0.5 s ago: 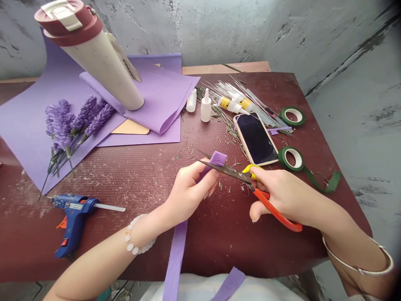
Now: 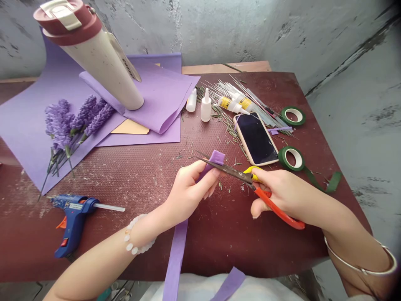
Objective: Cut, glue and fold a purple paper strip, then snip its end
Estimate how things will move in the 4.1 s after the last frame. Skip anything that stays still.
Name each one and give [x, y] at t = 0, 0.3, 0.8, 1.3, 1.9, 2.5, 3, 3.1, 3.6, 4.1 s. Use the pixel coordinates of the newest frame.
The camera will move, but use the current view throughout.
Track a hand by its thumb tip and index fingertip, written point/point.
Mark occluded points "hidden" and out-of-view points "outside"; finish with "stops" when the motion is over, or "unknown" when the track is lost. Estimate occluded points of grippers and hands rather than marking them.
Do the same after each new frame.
red-handled scissors: [253, 183] [252, 185] [255, 188] [256, 189] [258, 190] [258, 189] [258, 189] [258, 189] [257, 188] [255, 187]
long purple paper strip: [181, 230] [182, 226] [185, 225] [185, 224] [185, 223] [186, 222] [187, 223] [187, 223] [187, 224] [183, 225]
left hand: [222, 168]/[215, 182] [212, 161]/[226, 180] [217, 158]/[229, 181] [218, 158]/[229, 181] [221, 158]/[229, 181] [220, 156]/[229, 179] [216, 156]/[230, 180] [216, 158]/[230, 178] [219, 162]/[227, 179] [217, 161]/[225, 178]
right hand: [244, 207]/[260, 192] [251, 213]/[260, 205] [253, 215]/[260, 214] [253, 214]/[264, 214] [257, 218]/[268, 210] [254, 213]/[266, 211] [260, 218]/[268, 213] [260, 219]/[269, 214] [254, 212]/[267, 213] [252, 210]/[263, 208]

